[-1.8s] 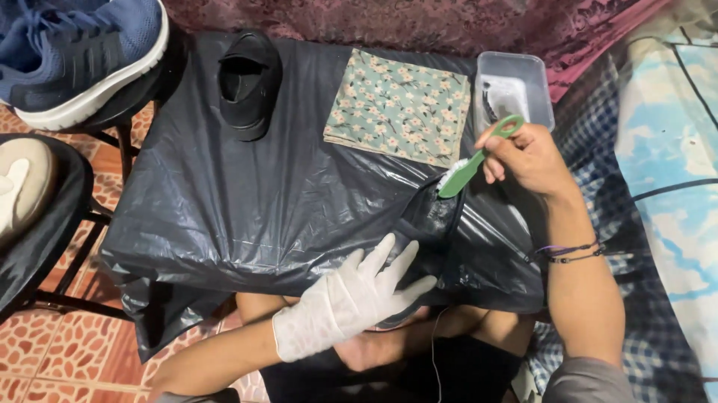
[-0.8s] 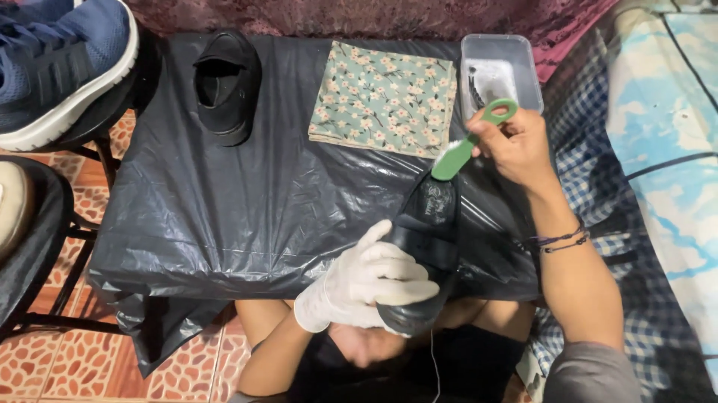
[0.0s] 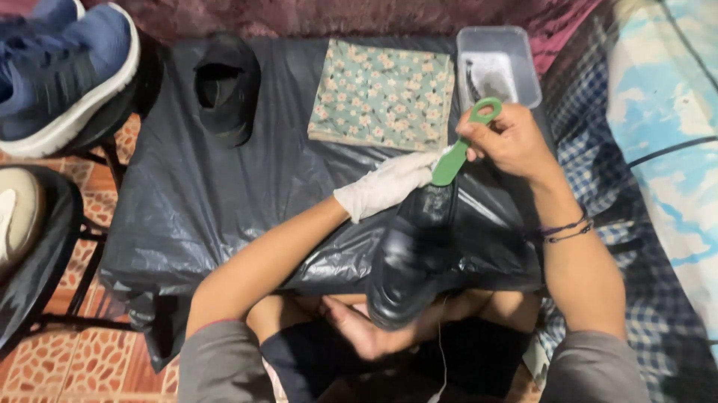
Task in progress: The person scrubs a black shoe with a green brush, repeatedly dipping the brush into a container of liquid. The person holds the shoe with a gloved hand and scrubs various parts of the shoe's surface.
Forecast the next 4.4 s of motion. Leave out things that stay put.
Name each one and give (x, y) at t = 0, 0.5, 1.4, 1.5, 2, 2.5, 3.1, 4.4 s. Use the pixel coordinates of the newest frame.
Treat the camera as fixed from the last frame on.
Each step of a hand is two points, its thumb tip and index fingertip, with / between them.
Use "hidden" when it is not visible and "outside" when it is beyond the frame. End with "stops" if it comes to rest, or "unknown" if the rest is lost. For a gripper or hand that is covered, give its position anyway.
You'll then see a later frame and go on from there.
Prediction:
green brush: (462, 146) (451, 161) (449, 161) (456, 157) (443, 172) (448, 167) (447, 175) (461, 162)
black leather loafer: (413, 249) (407, 253) (399, 247) (396, 250) (388, 246) (392, 248) (389, 245) (400, 250)
left hand: (438, 176)/(452, 155) (430, 174)/(437, 167) (431, 161)/(423, 174) (442, 166)/(430, 180) (435, 167)/(430, 172) (432, 165)/(430, 172) (436, 166)/(435, 173) (435, 174)/(433, 183)
right hand: (463, 125)/(458, 132) (447, 154)/(446, 161) (448, 157)/(441, 157) (457, 162)/(453, 167) (438, 165)/(436, 170) (444, 157)/(439, 157) (446, 167)/(442, 170) (457, 150)/(455, 158)

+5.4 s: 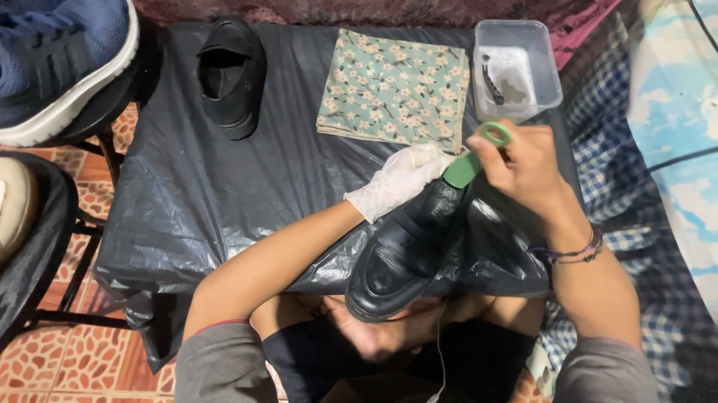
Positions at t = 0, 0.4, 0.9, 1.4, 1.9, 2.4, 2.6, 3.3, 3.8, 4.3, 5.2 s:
green brush: (476, 157) (473, 159) (488, 163) (465, 176) (490, 147) (484, 162) (479, 149) (473, 155) (477, 145) (516, 112) (530, 94)
left hand: (451, 164)/(442, 180) (450, 165)/(443, 178) (460, 168)/(445, 188) (446, 170)/(453, 165) (452, 166)/(455, 174) (458, 165)/(461, 179) (446, 163)/(448, 173) (454, 162)/(457, 172) (445, 163)/(458, 161) (448, 159)/(452, 167) (447, 140)/(451, 153)
right hand: (475, 139)/(479, 145) (470, 144)/(473, 151) (485, 152)/(483, 157) (450, 178)/(452, 182) (491, 131)/(487, 134) (484, 152)/(481, 156) (482, 140)/(478, 135) (477, 145)/(474, 141) (482, 132)/(478, 127) (528, 92)/(522, 94) (518, 107)/(526, 98)

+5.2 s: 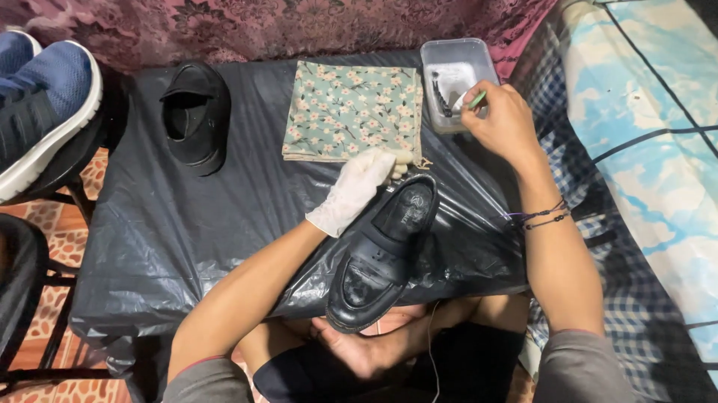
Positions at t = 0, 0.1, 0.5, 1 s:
left hand: (400, 153)/(407, 164) (389, 146)/(404, 153) (387, 154)/(395, 167) (406, 181)/(400, 158)
right hand: (465, 114)/(471, 105) (469, 114)/(471, 103) (464, 120)/(456, 110) (464, 115)/(455, 105)

